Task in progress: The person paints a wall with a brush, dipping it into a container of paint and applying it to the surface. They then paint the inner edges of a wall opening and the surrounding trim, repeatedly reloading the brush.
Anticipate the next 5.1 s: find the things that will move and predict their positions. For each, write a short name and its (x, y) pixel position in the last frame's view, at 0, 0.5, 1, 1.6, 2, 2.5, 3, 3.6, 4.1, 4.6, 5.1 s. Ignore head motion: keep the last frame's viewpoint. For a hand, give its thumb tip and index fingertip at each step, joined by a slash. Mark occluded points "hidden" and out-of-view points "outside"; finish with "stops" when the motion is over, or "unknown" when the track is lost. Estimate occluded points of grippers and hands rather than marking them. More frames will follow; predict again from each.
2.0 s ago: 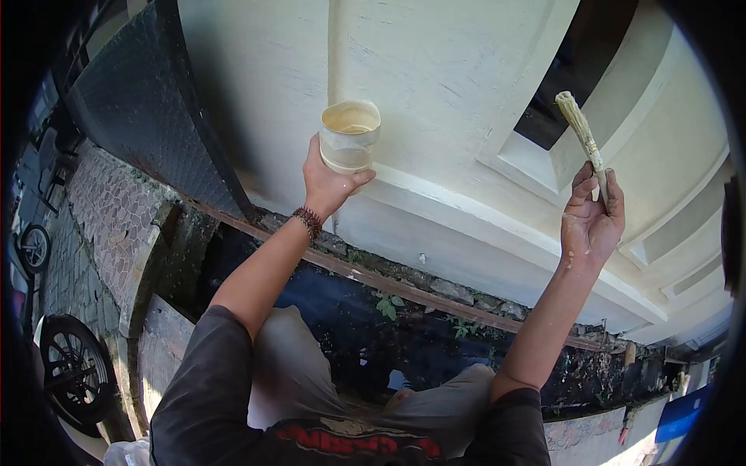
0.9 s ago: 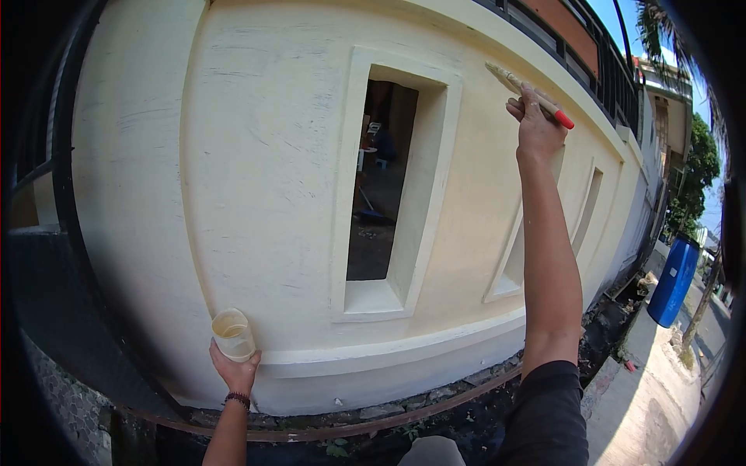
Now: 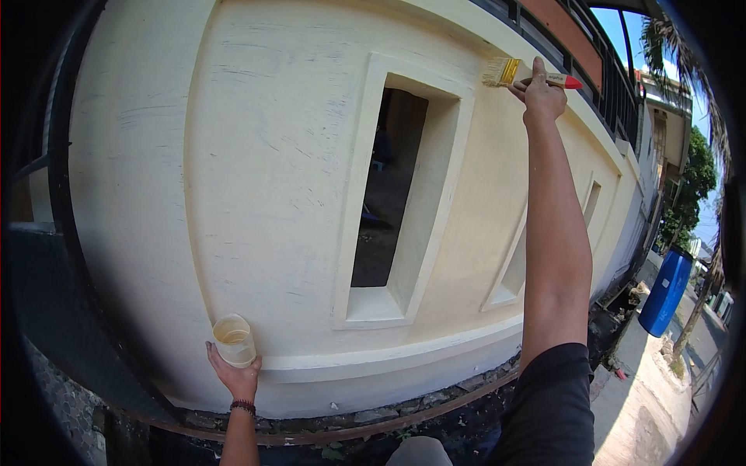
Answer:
wooden paintbrush with red tip: (528, 77) (509, 59) (511, 56) (460, 35) (485, 47) (453, 33) (401, 14) (497, 48) (334, 5) (501, 45) outside
right hand: (532, 55)/(530, 73) (498, 53)/(506, 55) (500, 46)/(505, 49) (458, 24)/(458, 29) (478, 46)/(483, 43) (453, 23)/(453, 25) (398, 18)/(403, 13) (497, 40)/(502, 41) (343, 9)/(345, 5) (494, 43)/(496, 41) outside

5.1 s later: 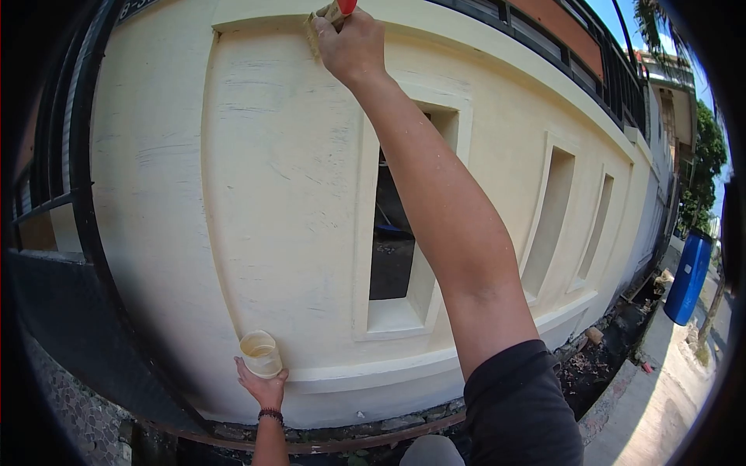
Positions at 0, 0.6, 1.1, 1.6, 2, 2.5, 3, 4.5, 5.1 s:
wooden paintbrush with red tip: (330, 19) (408, 54) (507, 85) (444, 51) (503, 75) (468, 76) (424, 63) (503, 72) (413, 46)
right hand: (319, 23)/(328, 22) (410, 58)/(413, 50) (499, 75)/(500, 78) (435, 44)/(438, 42) (491, 74)/(497, 70) (466, 68)/(470, 67) (423, 68)/(431, 62) (497, 71)/(503, 67) (399, 57)/(408, 48)

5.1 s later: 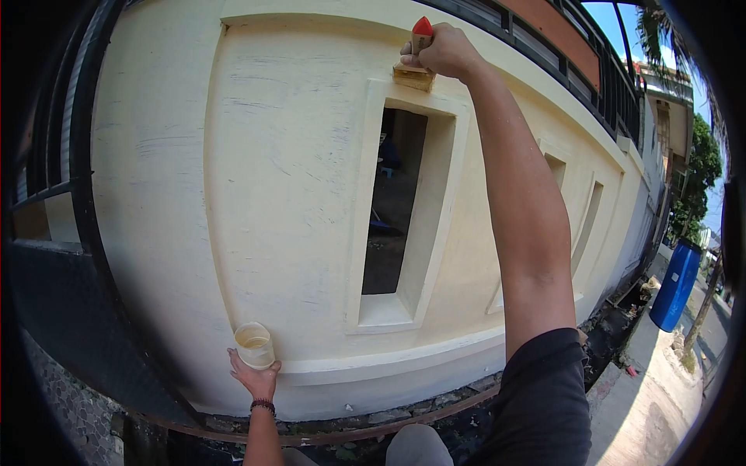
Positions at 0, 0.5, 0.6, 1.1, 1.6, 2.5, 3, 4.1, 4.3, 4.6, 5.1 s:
wooden paintbrush with red tip: (417, 52) (471, 82) (492, 86) (407, 47) (430, 65) (382, 46) (432, 57) (446, 73) (489, 78) (417, 60) (478, 81)
right hand: (404, 62)/(413, 54) (472, 77)/(475, 71) (487, 83)/(491, 78) (401, 46)/(407, 41) (414, 64)/(425, 62) (372, 44)/(382, 44) (423, 51)/(431, 49) (440, 72)/(446, 64) (482, 78)/(486, 70) (412, 63)/(418, 54) (467, 81)/(474, 75)

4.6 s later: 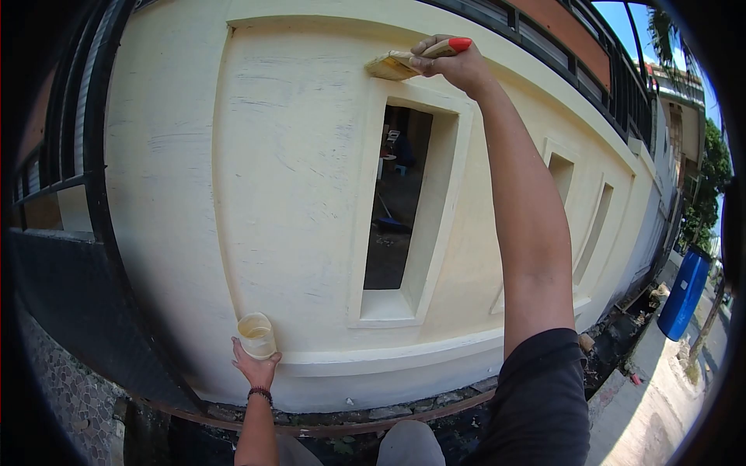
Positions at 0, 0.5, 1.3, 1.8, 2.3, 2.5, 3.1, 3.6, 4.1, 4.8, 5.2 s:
plastic paint cup: (256, 336) (257, 335) (256, 335) (258, 355) (287, 350) (303, 377) (302, 389) (295, 389) (302, 383) (324, 380) (316, 383)
wooden paintbrush with red tip: (416, 58) (479, 79) (546, 149) (391, 390) (400, 401) (400, 408) (381, 404) (365, 403) (375, 392) (402, 395) (397, 398)
left hand: (278, 357)/(237, 338) (278, 357)/(237, 337) (278, 356)/(236, 337) (282, 368)/(251, 354) (316, 371)/(283, 345) (327, 395)/(298, 371) (329, 412)/(300, 379) (319, 412)/(293, 379) (328, 404)/(299, 374) (348, 403)/(319, 371) (341, 405)/(314, 374)
right hand: (410, 62)/(417, 53) (468, 79)/(476, 72) (551, 147)/(555, 147) (404, 383)/(399, 383) (416, 396)/(408, 398) (419, 402)/(409, 403) (399, 399)/(390, 401) (381, 397)/(372, 399) (393, 391)/(382, 388) (414, 395)/(410, 393) (409, 398)/(408, 394)

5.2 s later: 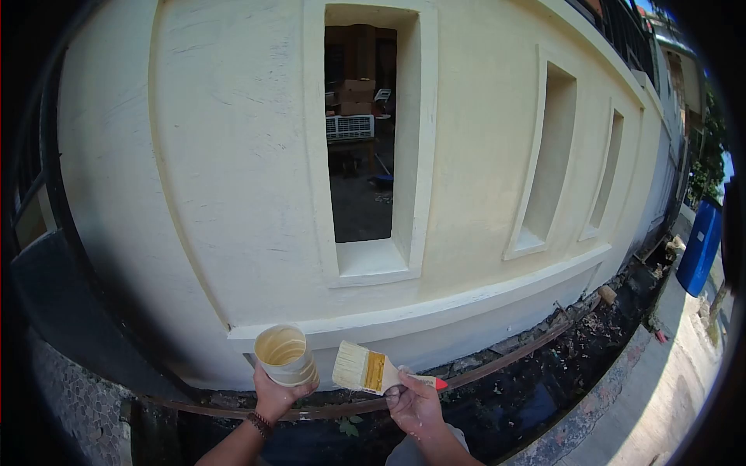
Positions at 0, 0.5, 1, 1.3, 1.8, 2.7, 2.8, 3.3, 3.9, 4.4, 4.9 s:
plastic paint cup: (287, 358) (280, 358) (268, 357) (275, 356) (283, 361) (275, 370) (274, 370) (282, 368) (279, 362) (269, 360) (274, 367)
wooden paintbrush with red tip: (387, 374) (290, 308) (273, 334) (282, 340) (279, 349) (275, 365) (271, 371) (288, 365) (280, 358) (273, 357) (278, 373)
left hand: (318, 384)/(285, 347) (298, 382)/(263, 343) (288, 381)/(255, 343) (292, 379)/(260, 343) (292, 379)/(263, 345) (289, 377)/(246, 343) (289, 377)/(246, 343) (289, 376)/(252, 343) (287, 375)/(251, 341) stops
right hand: (403, 372)/(401, 367) (298, 304)/(298, 279) (278, 332)/(279, 313) (289, 345)/(288, 324) (280, 358)/(276, 342) (276, 380)/(265, 366) (273, 380)/(263, 365) (292, 384)/(279, 365) (281, 372)/(271, 355) (281, 363)/(275, 358) (288, 377)/(273, 375)

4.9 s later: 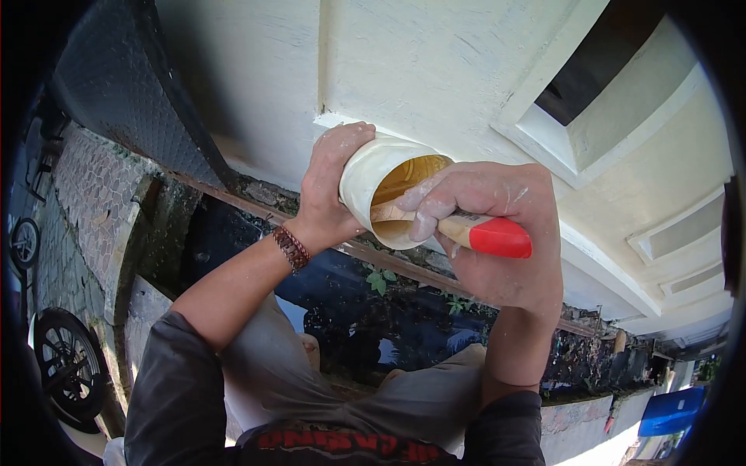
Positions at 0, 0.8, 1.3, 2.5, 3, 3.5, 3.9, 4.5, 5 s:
plastic paint cup: (388, 191) (398, 178) (393, 175) (384, 156) (391, 182) (398, 185) (408, 177) (367, 112) (396, 128)
wooden paintbrush with red tip: (434, 218) (469, 172) (447, 178) (429, 172) (478, 171) (483, 182) (573, 168) (660, 172) hidden
left hand: (394, 203)/(374, 134) (392, 222)/(385, 145) (394, 239)/(392, 147) (387, 219)/(378, 128) (390, 230)/(392, 150) (395, 234)/(401, 153) (407, 232)/(404, 147) (399, 165)/(360, 101) (418, 184)/(392, 116)
right hand: (441, 231)/(428, 219) (477, 196)/(489, 180) (466, 207)/(458, 181) (421, 210)/(428, 190) (463, 199)/(495, 168) (469, 204)/(495, 174) (586, 183)/(605, 174) (675, 205)/(670, 196) unknown

